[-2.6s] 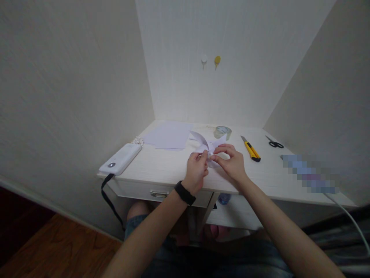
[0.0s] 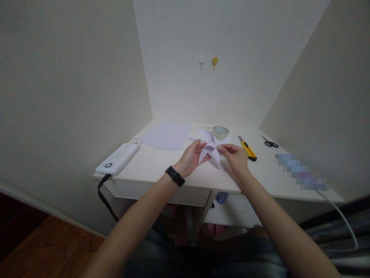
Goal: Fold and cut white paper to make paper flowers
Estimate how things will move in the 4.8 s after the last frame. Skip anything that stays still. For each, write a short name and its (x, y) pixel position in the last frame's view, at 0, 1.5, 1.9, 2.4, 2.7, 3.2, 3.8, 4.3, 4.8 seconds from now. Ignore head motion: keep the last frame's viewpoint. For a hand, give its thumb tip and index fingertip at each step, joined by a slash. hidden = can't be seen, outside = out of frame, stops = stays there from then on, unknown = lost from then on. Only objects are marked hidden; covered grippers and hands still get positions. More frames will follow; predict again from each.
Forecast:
left hand: (201, 141)/(208, 145) (213, 157)/(216, 148) (214, 158)/(216, 149) (213, 161)/(218, 152) (202, 143)/(209, 147) (211, 150)/(210, 151) (210, 153)/(209, 151) (212, 155)/(210, 154) (210, 158)/(209, 158)
right hand: (217, 148)/(219, 147) (218, 150)/(216, 151) (219, 152)/(215, 153) (220, 154)/(215, 154) (219, 150)/(216, 151) (218, 150)/(215, 152) (216, 151)/(213, 153) stops

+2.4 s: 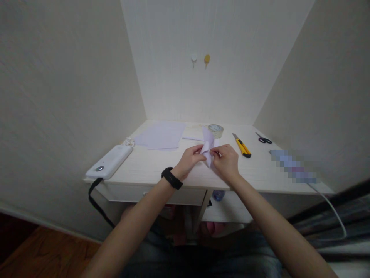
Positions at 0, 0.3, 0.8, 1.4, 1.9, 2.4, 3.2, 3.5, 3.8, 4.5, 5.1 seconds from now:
white paper pinwheel flower: (208, 148) (206, 146) (204, 146) (205, 146) (205, 147) (202, 149) (199, 144) (196, 142) (199, 140) (209, 132) (212, 134)
left hand: (207, 159)/(212, 151) (195, 142)/(203, 146) (205, 149)/(204, 150) (204, 152)/(203, 150) (206, 154)/(205, 153) (204, 157)/(203, 157) (200, 151)/(197, 149) (198, 147)/(195, 146) (200, 147)/(199, 146) (205, 129)/(206, 128) (208, 133)/(209, 132)
right hand: (214, 153)/(209, 153) (214, 148)/(210, 150) (212, 149)/(209, 151) (210, 150)/(207, 152) (208, 149)/(207, 151) (209, 149)/(206, 150) (221, 140)/(221, 143) (220, 145)/(220, 149) (218, 141)/(216, 143) (207, 133)/(208, 131) (210, 136)/(210, 134)

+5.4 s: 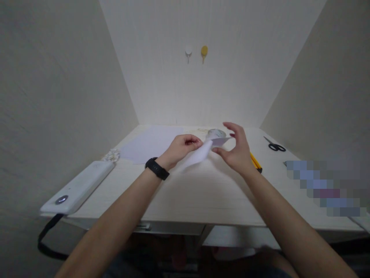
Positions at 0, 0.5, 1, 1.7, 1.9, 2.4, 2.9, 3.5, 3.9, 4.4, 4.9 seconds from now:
white paper pinwheel flower: (206, 148) (204, 157) (219, 140) (237, 134) (236, 136) (236, 143) (226, 146) (227, 147) (225, 147) (217, 146) (216, 148)
rolled white paper stick: hidden hidden (200, 149) (196, 142) (193, 152) (194, 161) (197, 166) (195, 170) (196, 170) (193, 168) (197, 172)
left hand: (203, 144)/(203, 145) (207, 151)/(206, 154) (201, 144)/(201, 143) (200, 142)/(203, 138) (202, 139)/(202, 137) (205, 143)/(208, 145) (212, 148)/(215, 145) (217, 151)/(219, 146) (216, 152)/(218, 147) (213, 150)/(213, 147) (212, 152)/(214, 148)
right hand: (211, 147)/(221, 128) (203, 158)/(203, 156) (219, 142)/(221, 139) (234, 138)/(237, 135) (233, 140)/(234, 137) (235, 149)/(234, 143) (223, 155)/(223, 145) (223, 157)/(222, 146) (222, 156)/(222, 144) (221, 154)/(220, 139) (219, 156)/(218, 139)

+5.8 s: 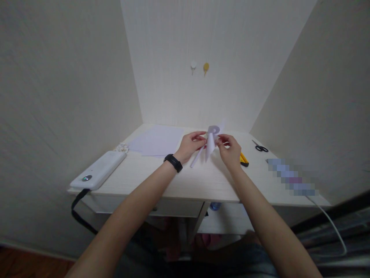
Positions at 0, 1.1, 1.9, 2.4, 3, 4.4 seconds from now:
white paper pinwheel flower: (212, 140) (213, 145) (212, 141) (212, 141) (212, 140) (221, 130)
rolled white paper stick: (198, 155) (204, 164) (204, 161) (202, 161) (200, 160) (205, 142)
left hand: (209, 141)/(207, 134) (210, 145)/(207, 142) (209, 143)/(208, 143) (209, 143)/(209, 145) (207, 141)/(210, 141) (209, 145)/(212, 139)
right hand: (217, 140)/(219, 137) (211, 145)/(210, 145) (217, 144)/(214, 145) (215, 144)/(211, 145) (216, 145)/(211, 144) (229, 138)/(228, 133)

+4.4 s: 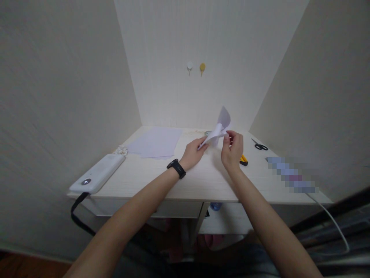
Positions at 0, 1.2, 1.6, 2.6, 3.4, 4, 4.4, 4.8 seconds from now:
white paper pinwheel flower: (219, 130) (204, 163) (202, 164) (210, 162) (214, 156) (214, 157) stops
rolled white paper stick: (203, 142) (200, 140) (194, 146) hidden hidden hidden hidden hidden
left hand: (207, 145)/(210, 139) (201, 148)/(200, 144) (193, 151)/(194, 146) (210, 170)/(208, 169) (209, 162)/(215, 159) (210, 163)/(216, 157) (205, 143)/(213, 154) (210, 158)/(212, 158)
right hand: (227, 138)/(226, 133) (212, 162)/(211, 158) (211, 163)/(206, 164) (218, 160)/(216, 160) (218, 161)/(219, 160) stops

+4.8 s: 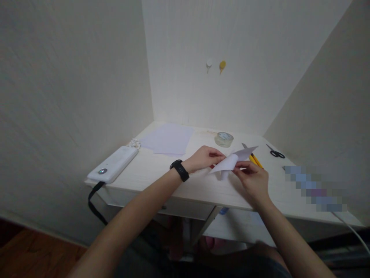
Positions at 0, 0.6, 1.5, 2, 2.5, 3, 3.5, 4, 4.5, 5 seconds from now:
white paper pinwheel flower: (230, 161) (227, 160) (231, 159) (250, 147) (255, 151) (261, 148) (253, 155) (249, 155) (246, 155) (243, 152)
rolled white paper stick: hidden hidden hidden hidden (217, 172) (222, 164) (227, 154) (227, 157) (225, 159) (219, 166)
left hand: (225, 160)/(227, 160) (226, 162)/(224, 160) (223, 154)/(220, 156) (219, 158)/(214, 154) (219, 159)/(215, 158) (225, 162)/(222, 163) (236, 153)/(238, 147) stops
right hand: (232, 166)/(233, 166) (227, 166)/(231, 164) (232, 164)/(230, 156) (249, 153)/(247, 144) (252, 158)/(251, 151) (259, 155)/(259, 148) (250, 160)/(250, 151) (248, 160)/(247, 153) (245, 161)/(243, 151) (244, 158)/(242, 150)

